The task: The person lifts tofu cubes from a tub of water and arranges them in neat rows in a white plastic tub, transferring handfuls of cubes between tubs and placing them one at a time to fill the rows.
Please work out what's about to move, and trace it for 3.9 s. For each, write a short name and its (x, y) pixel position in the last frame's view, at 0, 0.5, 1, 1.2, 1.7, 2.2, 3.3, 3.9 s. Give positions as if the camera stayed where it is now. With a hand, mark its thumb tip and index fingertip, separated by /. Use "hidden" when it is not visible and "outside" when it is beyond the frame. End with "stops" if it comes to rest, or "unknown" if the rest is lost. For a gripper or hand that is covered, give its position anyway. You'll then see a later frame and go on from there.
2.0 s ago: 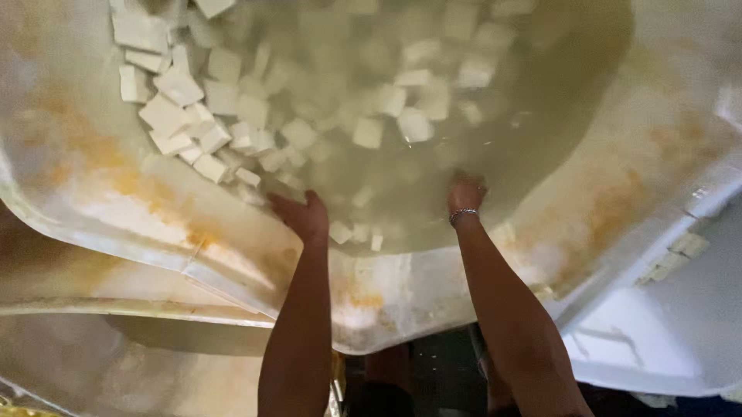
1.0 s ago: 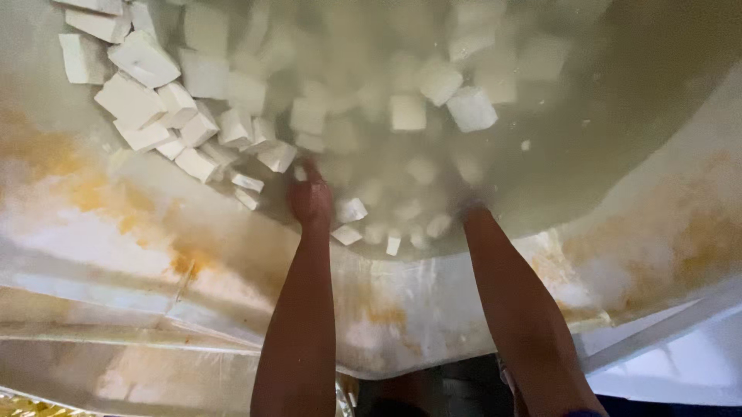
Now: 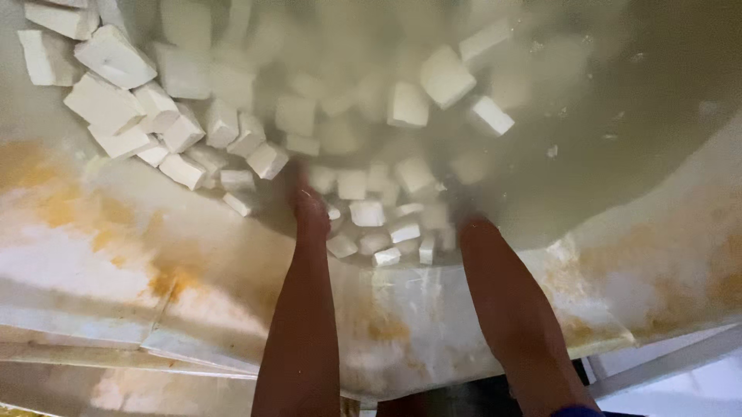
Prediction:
handful of white tofu cubes: (383, 214) (393, 211) (391, 206) (399, 207) (404, 204) (470, 205) outside outside
left hand: (302, 155)/(305, 150) (334, 163)/(335, 145) (334, 147)/(348, 144) (339, 138)/(356, 142) (344, 135)/(361, 135) (404, 127)/(429, 133) outside outside
right hand: (419, 171)/(433, 140) (413, 167)/(430, 134) (409, 166)/(427, 135) (418, 159)/(428, 135) (459, 129)/(419, 126) (563, 140)/(477, 127) outside outside

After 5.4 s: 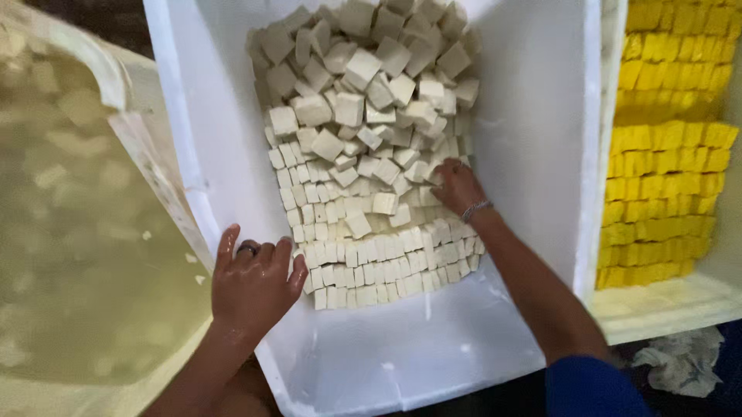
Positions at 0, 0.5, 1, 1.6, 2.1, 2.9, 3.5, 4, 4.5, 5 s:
white tofu cube: (401, 184) (401, 184) (373, 180) (380, 213) (384, 222) hidden hidden hidden hidden hidden
left hand: (296, 256)/(282, 251) (312, 260)/(305, 242) (311, 260)/(304, 245) (306, 258)/(299, 239) (331, 221)/(323, 209) (422, 191)/(419, 180) (411, 180)/(406, 162) (392, 173)/(384, 171) (372, 186)/(369, 181) (408, 200)/(399, 197)
right hand: (431, 190)/(436, 169) (435, 168)/(448, 151) (397, 160)/(403, 145) (389, 193)/(381, 175) (388, 190)/(374, 168) (469, 182)/(452, 167) (435, 199)/(419, 188) (439, 220)/(424, 209) (398, 209)/(387, 194) (429, 197)/(409, 194)

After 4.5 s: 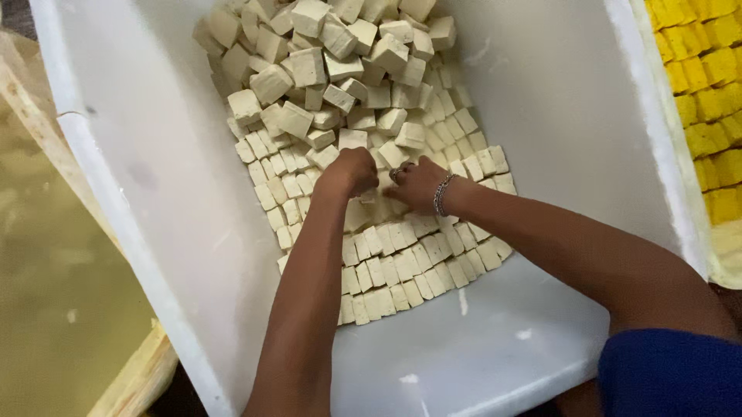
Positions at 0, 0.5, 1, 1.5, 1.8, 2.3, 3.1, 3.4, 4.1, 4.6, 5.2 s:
white tofu cube: (352, 140) (352, 140) (352, 140) (352, 140) (352, 140) (352, 140) (352, 140) (352, 140) (348, 131) (337, 136) (362, 204)
white tofu cube: (410, 136) (410, 136) (410, 136) (410, 136) (410, 136) (409, 138) (392, 142) hidden hidden hidden hidden
left hand: (370, 184)/(366, 181) (413, 190)/(403, 192) (432, 191)/(420, 179) (436, 192)/(416, 191) (423, 207)/(413, 198) (411, 204)/(404, 183) (285, 52)/(276, 41) (299, 58)/(291, 45) (292, 60)/(281, 38) (291, 73)/(279, 53) (297, 79)/(283, 59)
right hand: (405, 205)/(390, 191) (437, 182)/(414, 186) (457, 191)/(447, 180) (449, 197)/(436, 184) (426, 156)/(421, 130) (405, 151)/(410, 123) (392, 153)/(402, 130) (369, 231)/(360, 212) (360, 153)/(356, 122) (359, 159)/(336, 129) (383, 211)/(356, 192)

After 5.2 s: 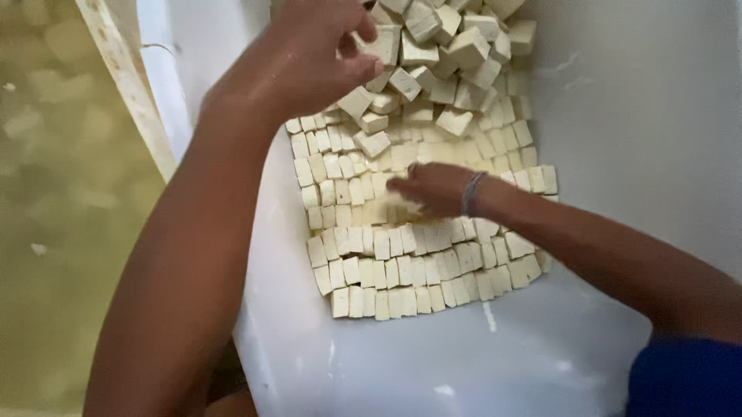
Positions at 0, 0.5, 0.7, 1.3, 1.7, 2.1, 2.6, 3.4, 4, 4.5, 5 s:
small stack of tofu cubes: hidden hidden hidden (474, 57) (409, 8) (407, 12) (475, 26) (442, 10) (442, 4) (446, 25) (386, 157)
small stack of tofu cubes: hidden hidden hidden hidden hidden (339, 19) (339, 60) (351, 50) (367, 109) (378, 113) (335, 16)
left hand: (382, 66)/(368, 40) (395, 99)/(386, 76) (338, 45)/(342, 38) (345, 66)/(350, 45) (368, 79)/(390, 47) (349, 42)/(343, 24) (330, 82)/(331, 54) (354, 78)/(336, 69) (372, 132)/(362, 103) (387, 135)/(383, 95) (346, 18)/outside
right hand: (414, 212)/(390, 187) (435, 227)/(398, 211) (425, 210)/(394, 195) (464, 79)/(480, 54) (404, 30)/(433, 8) (407, 44)/(416, 14) (470, 48)/(470, 14) (430, 44)/outside (428, 35)/outside (444, 27)/outside (387, 187)/(386, 141)

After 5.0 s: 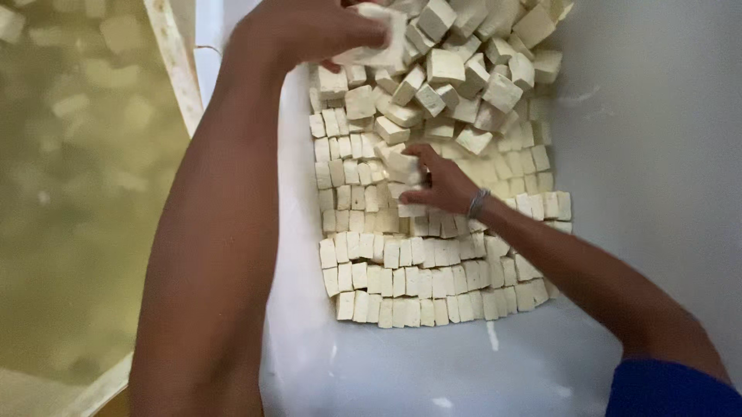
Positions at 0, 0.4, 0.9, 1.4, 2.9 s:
small stack of tofu cubes: (405, 171) (413, 179) (395, 188) (379, 219) (396, 218)
small stack of tofu cubes: (373, 37) (424, 30) (431, 35) (433, 38) (447, 69)
left hand: (384, 40)/(377, 10) (431, 18)/(414, 22) (433, 21)/(405, 21) (439, 29)/(421, 27) (461, 3)/(457, 14)
right hand: (403, 201)/(406, 156) (413, 199)/(415, 164) (406, 209)/(392, 173) (402, 231)/(377, 217) (440, 100)/(472, 64)

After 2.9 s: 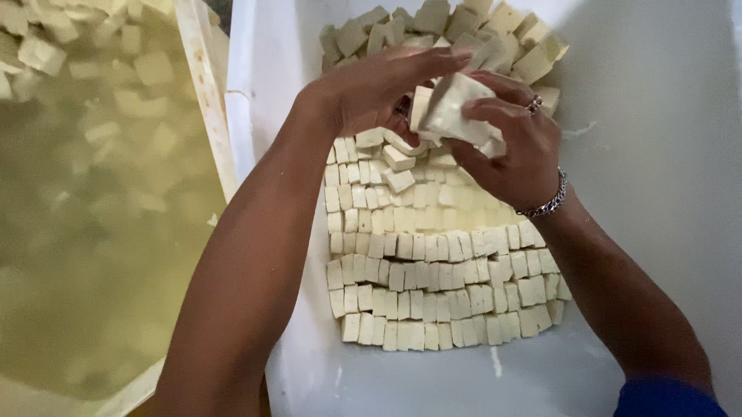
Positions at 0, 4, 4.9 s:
small stack of tofu cubes: (452, 110) (345, 233) (346, 240)
left hand: (465, 58)/(462, 60) (419, 34)/(397, 29) (412, 29)/(397, 11)
right hand: (446, 136)/(475, 106) (365, 236)/(356, 215) (411, 89)/(430, 60)

